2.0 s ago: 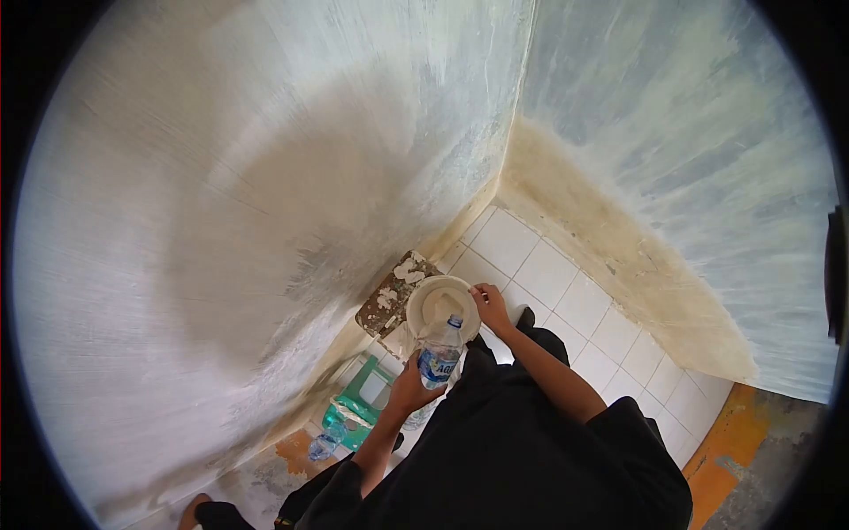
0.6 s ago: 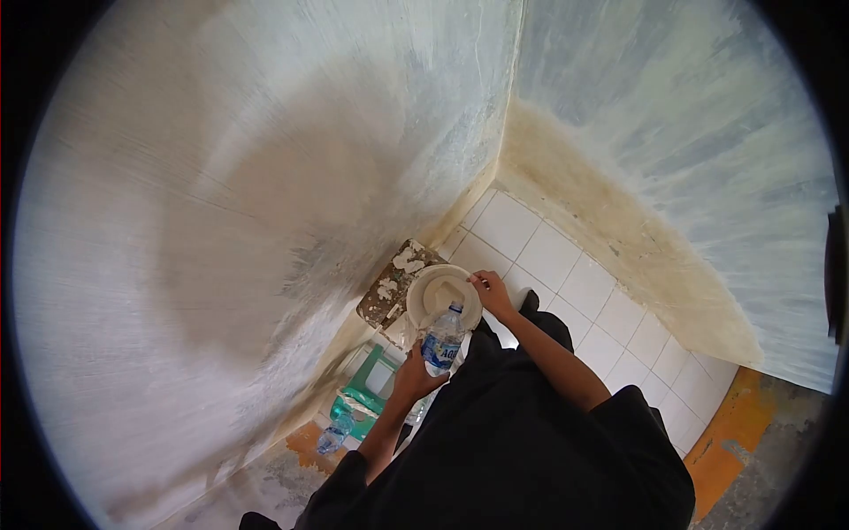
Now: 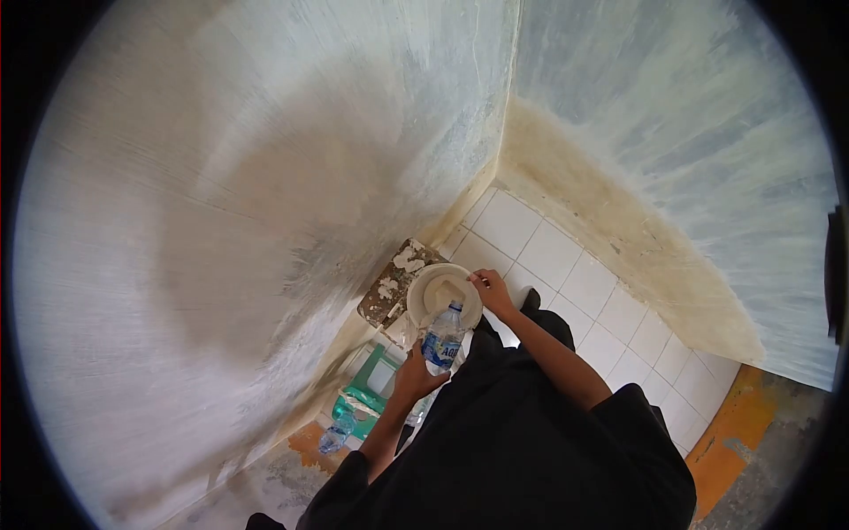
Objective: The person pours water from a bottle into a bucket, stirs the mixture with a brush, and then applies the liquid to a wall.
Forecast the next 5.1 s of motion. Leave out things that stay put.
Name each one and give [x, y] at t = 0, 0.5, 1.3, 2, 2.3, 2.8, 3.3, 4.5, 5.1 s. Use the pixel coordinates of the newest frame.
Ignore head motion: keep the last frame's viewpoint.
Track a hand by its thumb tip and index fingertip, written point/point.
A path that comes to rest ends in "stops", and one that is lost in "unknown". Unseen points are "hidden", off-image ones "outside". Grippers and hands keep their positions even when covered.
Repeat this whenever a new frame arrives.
clear plastic water bottle with blue label: [443, 339] [443, 338] [443, 338] [355, 315] [365, 295] stops
white paintbrush: hidden hidden hidden [427, 316] [427, 316] [427, 316] [430, 315] [448, 311] [443, 306]
left hand: [447, 374]/[417, 339] [448, 375]/[418, 338] [448, 371]/[420, 335] [380, 316]/[347, 306] [384, 295]/[348, 288] [392, 311]/[345, 305] [437, 321]/[421, 317] [454, 320]/[455, 315] [448, 296]/[450, 291]

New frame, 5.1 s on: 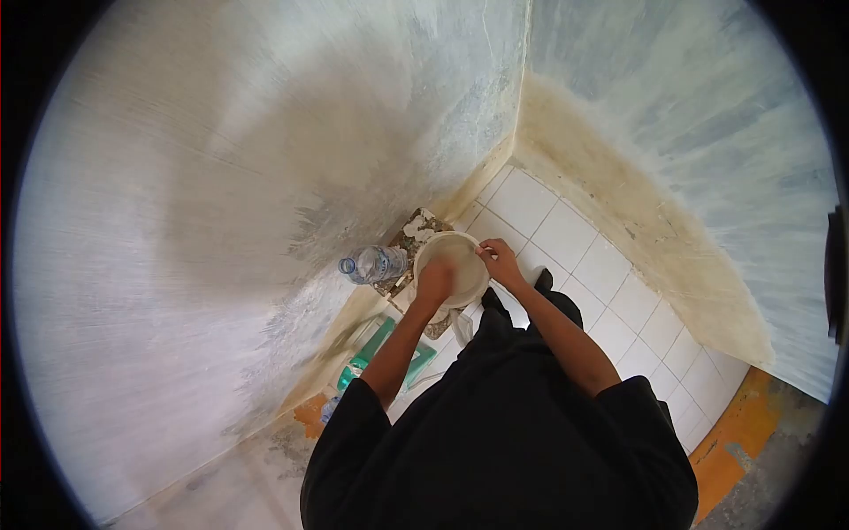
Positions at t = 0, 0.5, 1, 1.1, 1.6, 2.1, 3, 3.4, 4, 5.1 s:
white paint bucket: [452, 268] [453, 268] [452, 268] [452, 267] [452, 268] [452, 269] [467, 262] [498, 237] [591, 197] [686, 179]
white paintbrush: [449, 275] [445, 271] [453, 277] [455, 278] [444, 256] [449, 281] [446, 249] [473, 223] [574, 212] [659, 157]
left hand: [454, 265]/[456, 260] [441, 270]/[441, 268] [458, 273]/[460, 271] [453, 279]/[454, 277] [442, 263]/[441, 259] [447, 282]/[448, 278] [442, 261]/[440, 253] [466, 239]/[466, 227] [583, 212]/[581, 204] [669, 167]/[668, 164]
right hand: [476, 249]/[479, 246] [477, 249]/[480, 245] [478, 249]/[481, 245] [478, 248]/[481, 244] [479, 249]/[481, 245] [478, 249]/[481, 245] [468, 251]/[462, 263] [507, 230]/[497, 242] [602, 194]/[589, 203] [701, 181]/[691, 186]

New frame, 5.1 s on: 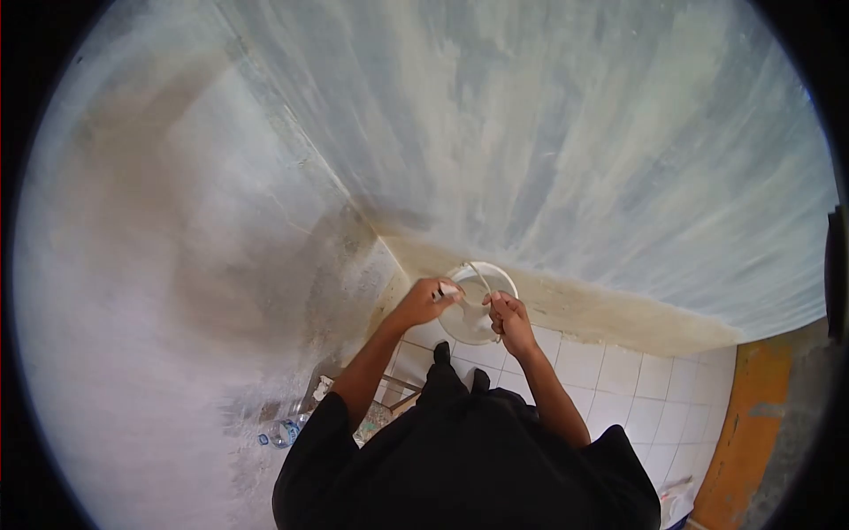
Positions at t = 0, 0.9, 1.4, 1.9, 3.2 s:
white paint bucket: [476, 302] [492, 262] [504, 280] [512, 290] [495, 288]
white paintbrush: [448, 291] [470, 225] outside hidden hidden
left hand: [457, 298]/[460, 293] [454, 225]/[462, 219] unknown
right hand: [496, 294]/[486, 305] [509, 246]/[499, 257] [517, 258]/[504, 265] [527, 268]/[513, 275] [503, 285]/[491, 288]

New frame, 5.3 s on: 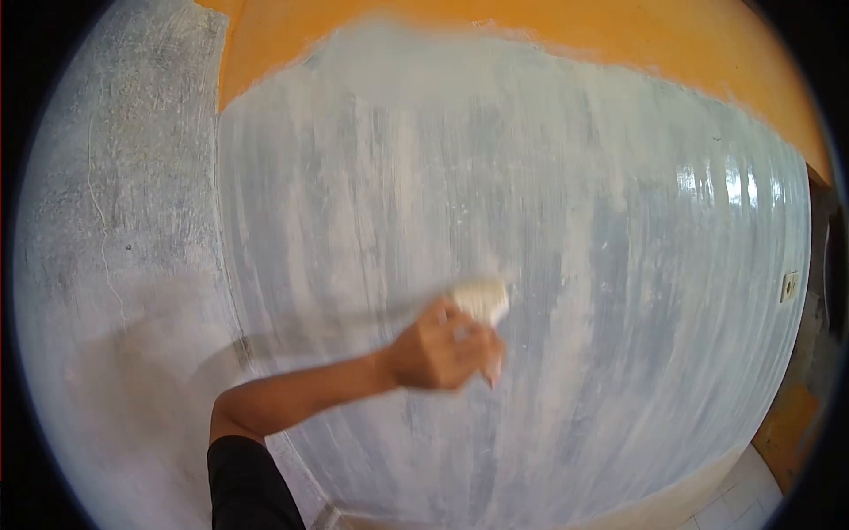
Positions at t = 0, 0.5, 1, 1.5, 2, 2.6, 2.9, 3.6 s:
white paintbrush: hidden hidden hidden [440, 446] [377, 284] [401, 354] [416, 469] hidden

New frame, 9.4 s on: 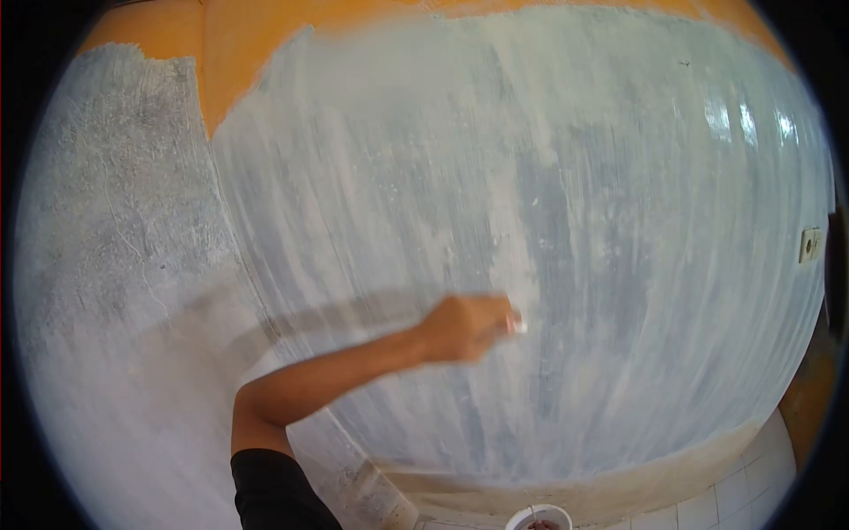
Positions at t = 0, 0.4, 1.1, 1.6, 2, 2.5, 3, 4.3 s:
white paint bucket: [539, 521] [543, 524] [536, 521] [535, 520] [524, 520] [526, 519] [523, 521] [460, 512]
white paintbrush: [517, 325] [516, 343] [514, 370] [342, 135] [453, 367] [430, 366] [444, 357] [409, 419]
left hand: [508, 330]/[509, 320] [403, 11]/[406, 2] [517, 393]/[519, 384] [351, 142]/[354, 130] [460, 415]/[461, 408] [424, 381]/[431, 375] [446, 409]/[448, 403] [407, 450]/[408, 446]
right hand: [533, 523]/[528, 525] [539, 522]/[532, 524] [537, 517]/[531, 521] [537, 508]/[530, 516] [530, 508]/[523, 517] [531, 507]/[526, 516] [530, 509]/[524, 517] [469, 502]/[464, 509]

